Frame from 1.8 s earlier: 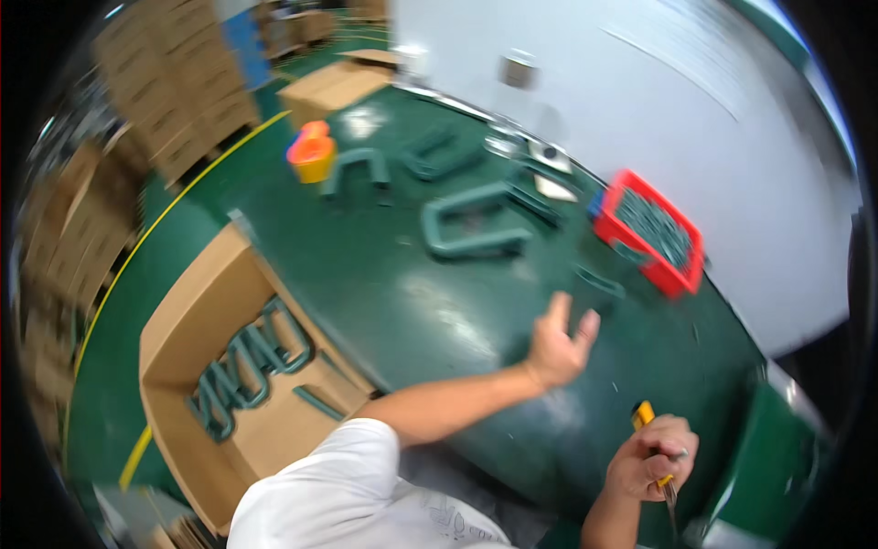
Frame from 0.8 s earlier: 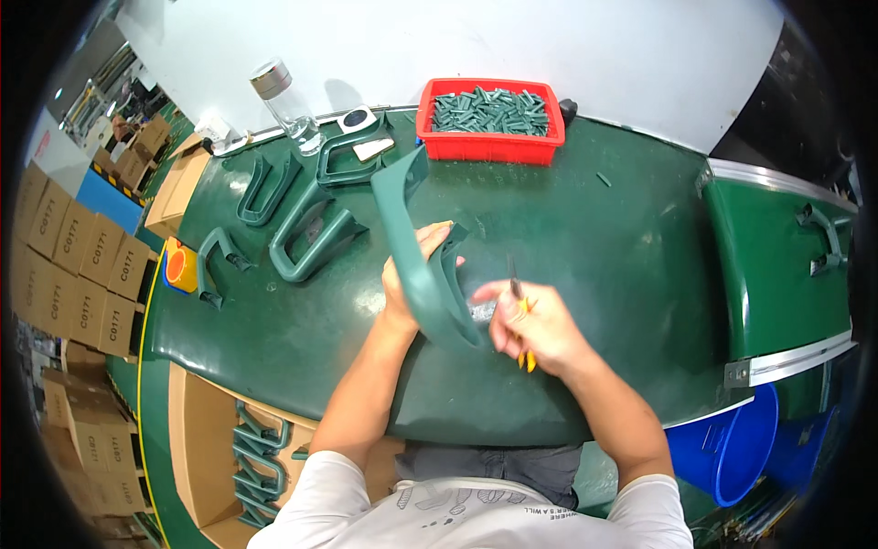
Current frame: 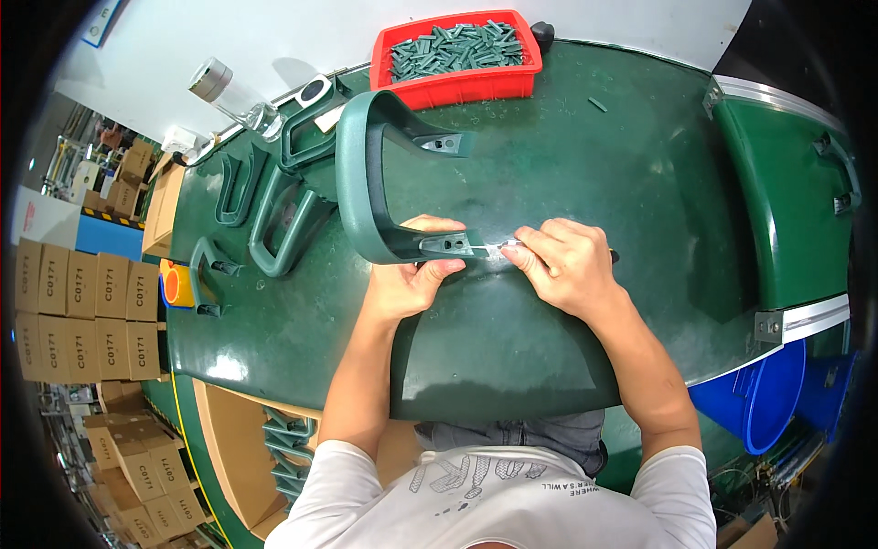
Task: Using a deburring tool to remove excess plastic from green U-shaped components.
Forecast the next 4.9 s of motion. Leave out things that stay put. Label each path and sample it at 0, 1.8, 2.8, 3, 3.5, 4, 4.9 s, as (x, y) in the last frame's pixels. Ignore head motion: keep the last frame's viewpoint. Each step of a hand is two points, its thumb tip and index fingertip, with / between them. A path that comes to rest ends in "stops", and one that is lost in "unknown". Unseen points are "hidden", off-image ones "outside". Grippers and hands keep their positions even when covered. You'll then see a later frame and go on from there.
yellow utility knife: (510, 247) (505, 265) (525, 235) (507, 265) (479, 333) (531, 240) (576, 180)
green U-shaped plastic handle: (368, 178) (302, 198) (327, 194) (323, 194) (320, 186) (339, 182) (348, 184)
small wooden-handled tool: hidden (448, 225) (472, 238) (469, 237) hidden hidden hidden
left hand: (466, 261)/(458, 234) (460, 274)/(444, 233) (482, 294)/(468, 246) (473, 291)/(460, 241) (460, 265)/(442, 219) (459, 258)/(448, 219) (481, 291)/(470, 239)
right hand: (510, 252)/(524, 241) (508, 271)/(521, 264) (524, 240)/(527, 247) (512, 259)/(523, 290) (489, 315)/(513, 317) (517, 251)/(528, 235) (574, 182)/(577, 186)

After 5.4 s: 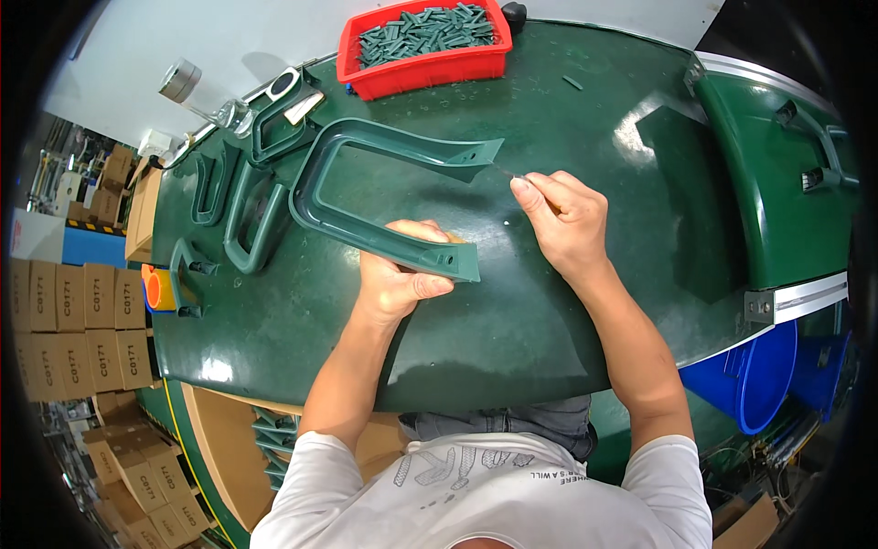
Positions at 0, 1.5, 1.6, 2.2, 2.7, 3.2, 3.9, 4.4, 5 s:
yellow utility knife: (519, 178) (564, 230) (501, 242) (582, 206) (591, 198) (597, 189) (586, 201) (568, 210) (520, 219)
green U-shaped plastic handle: (313, 170) (327, 169) (323, 164) (289, 209) (327, 215) (249, 439) (309, 410) (298, 427) (298, 427)
green U-shaped plastic handle: (239, 255) (239, 255) (239, 255) (239, 255) (239, 255) (239, 255) (239, 255) (239, 255) (397, 240)
small wooden-handled tool: hidden (463, 250) (459, 245) (437, 221) hidden hidden hidden hidden (329, 222)
left hand: (448, 294)/(440, 237) (459, 287)/(448, 240) (446, 250)/(435, 217) (459, 258)/(431, 203) (420, 283)/(392, 258) (263, 415)/(276, 424) (323, 400)/(331, 418) (233, 334)/(234, 335) (283, 200)/(319, 197)
right hand: (517, 183)/(525, 186) (540, 185)/(543, 229) (513, 236)/(529, 263) (586, 143)/(567, 173) (592, 136)/(574, 161) (591, 129)/(573, 151) (586, 139)/(567, 163) (555, 162)/(535, 160) (486, 212)/(478, 201)

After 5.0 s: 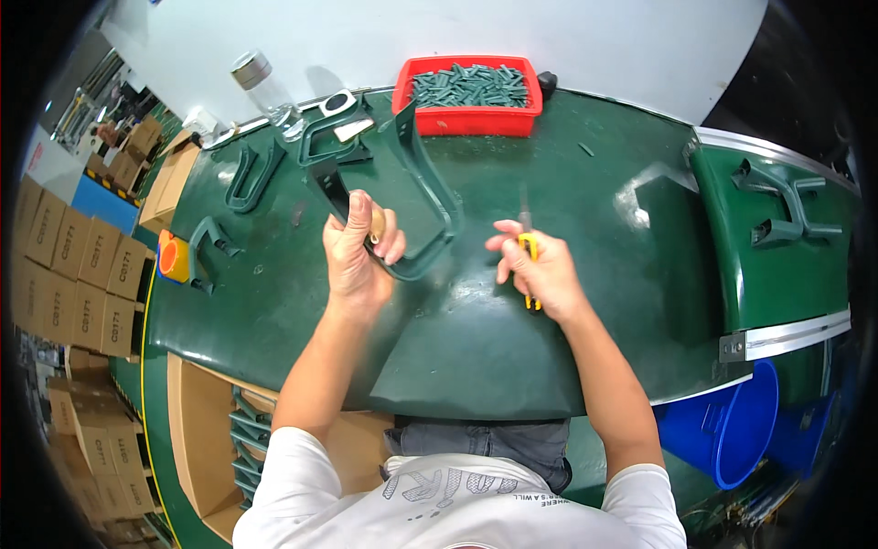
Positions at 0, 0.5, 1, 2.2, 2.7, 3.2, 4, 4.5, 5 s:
yellow utility knife: (528, 257) (527, 245) (524, 267) (488, 324) (501, 250) (501, 245) (492, 261) (497, 249) (504, 293)
green U-shaped plastic handle: (425, 254) (474, 282) (483, 268) (471, 256) (386, 164) (381, 149) (328, 143) (347, 147) (348, 145)
small wooden-handled tool: (376, 224) (437, 260) hidden hidden hidden hidden (423, 212) (447, 225) (451, 228)
left hand: (343, 195)/(372, 202) (416, 220)/(428, 250) (497, 314)/(475, 295) (429, 220)/(422, 190) (449, 244)/(440, 225) (450, 247)/(445, 227) (433, 250)/(429, 217) (446, 259)/(446, 227) (444, 260)/(444, 228)
right hand: (501, 245)/(495, 238) (494, 247)/(498, 235) (496, 246)/(494, 259) (459, 274)/(450, 275) (492, 250)/(501, 244) (500, 247)/(509, 242) (492, 267)/(498, 264) (496, 251)/(502, 256) (493, 260)/(491, 299)

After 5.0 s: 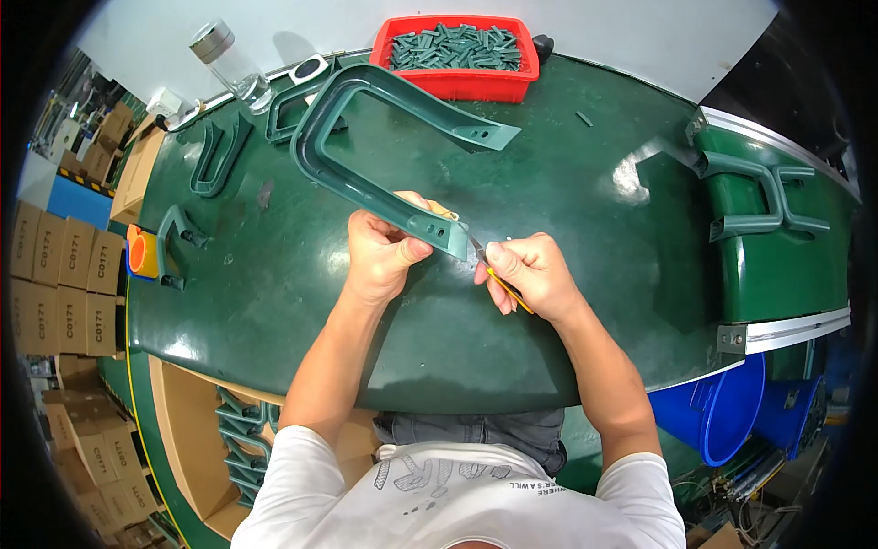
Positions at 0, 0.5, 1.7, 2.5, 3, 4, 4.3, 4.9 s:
yellow utility knife: (499, 280) (494, 291) (512, 234) (541, 204) (543, 202) (565, 246) (505, 237) (571, 227)
green U-shaped plastic handle: (317, 117) (325, 113) (321, 152) (334, 151) (340, 154) (342, 151) (354, 142) (363, 155)
small wooden-handled tool: (440, 210) (442, 211) hidden (454, 227) (464, 238) (465, 256) (466, 234) hidden
left hand: (433, 249)/(431, 208) (430, 249)/(431, 211) (441, 232)/(420, 201) (454, 270)/(435, 222) (456, 285)/(439, 231) (448, 305)/(439, 248) (463, 277)/(444, 230) (430, 224)/(411, 200)
right hand: (488, 244)/(484, 285) (483, 262)/(487, 304) (497, 239)/(508, 224) (526, 202)/(533, 196) (531, 199)/(537, 194) (565, 196)/(545, 237) (508, 232)/(517, 252) (587, 174)/(560, 202)

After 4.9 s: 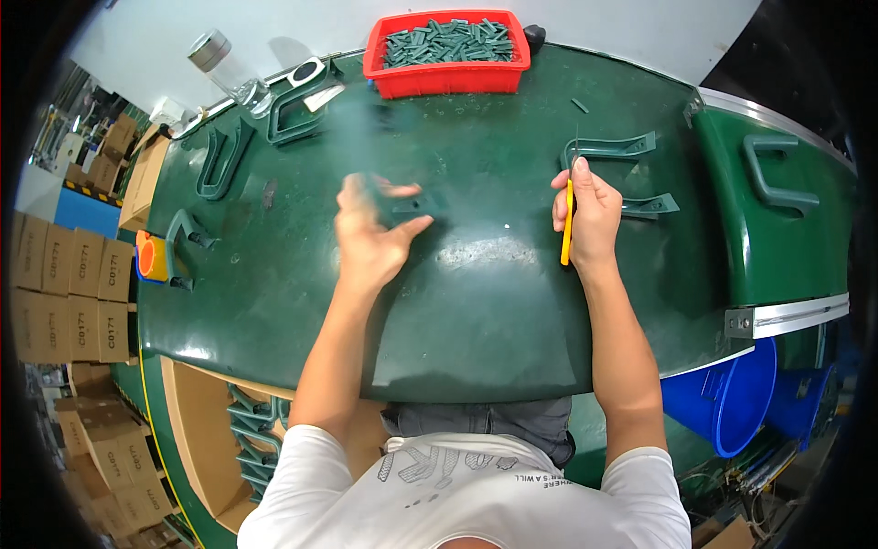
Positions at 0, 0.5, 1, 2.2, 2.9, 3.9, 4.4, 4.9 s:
yellow utility knife: (568, 213) (579, 212) (588, 200) (591, 167) (535, 223) (525, 238) (592, 277) (496, 283)
green U-shaped plastic handle: (359, 151) (274, 197) (264, 457) (289, 441) hidden hidden hidden hidden
green U-shaped plastic handle: (571, 165) (571, 165) (571, 165) (591, 178) (437, 223) (413, 217) (385, 238) (461, 240)
small wooden-handled tool: hidden hidden hidden hidden (430, 209) (414, 224) (405, 232) (399, 156)
left hand: (427, 214)/(407, 192) (336, 264)/(323, 257) (291, 459)/(294, 470) (250, 432)/(249, 424) (417, 169)/(417, 169) (434, 246)/(414, 228) (385, 196)/(378, 182) (419, 203)/(407, 160)
right hand: (581, 159)/(556, 188) (590, 154)/(567, 173) (595, 149)/(568, 165) (585, 185)/(604, 162) (501, 220)/(508, 184) (491, 212)/(491, 233) (523, 181)/(522, 170) (468, 218)/(458, 221)

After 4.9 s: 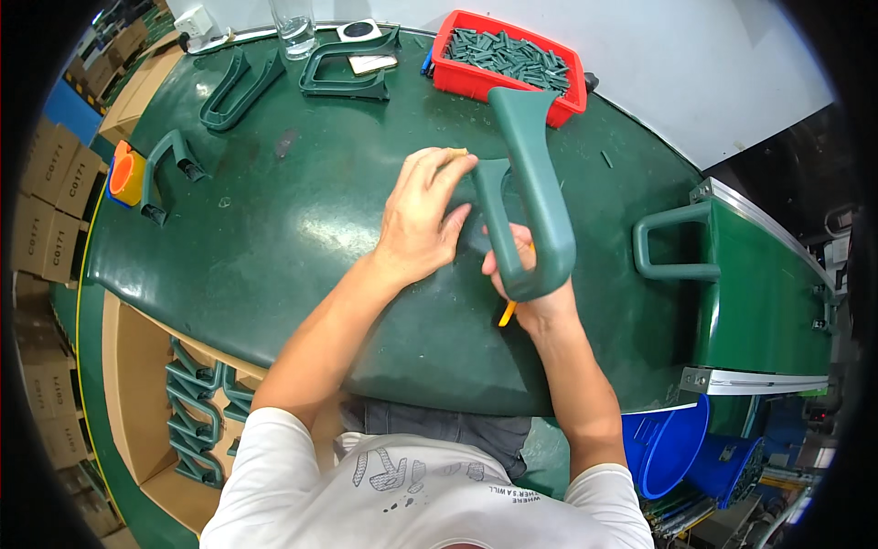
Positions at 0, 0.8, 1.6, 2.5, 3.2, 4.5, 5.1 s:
yellow utility knife: (513, 302) (517, 243) (521, 242) (513, 259) (518, 235) (559, 226) (574, 217)
green U-shaped plastic handle: (538, 261) (443, 122) (439, 103) (348, 122) (380, 131) (387, 123) (412, 141)
small wooden-handled tool: (457, 152) hidden hidden (482, 211) (499, 246) hidden (517, 274)
left hand: (456, 204)/(468, 160) (472, 230)/(465, 215) (480, 239)/(477, 218) (476, 248)/(464, 203) (486, 287)/(484, 246) (480, 270)/(476, 227) (493, 309)/(496, 261)
right hand: (503, 234)/(491, 233) (516, 247)/(525, 240) (521, 247)/(527, 244) (514, 262)/(517, 258) (524, 245)/(528, 244) (556, 232)/(558, 226) (571, 224)/(576, 220)

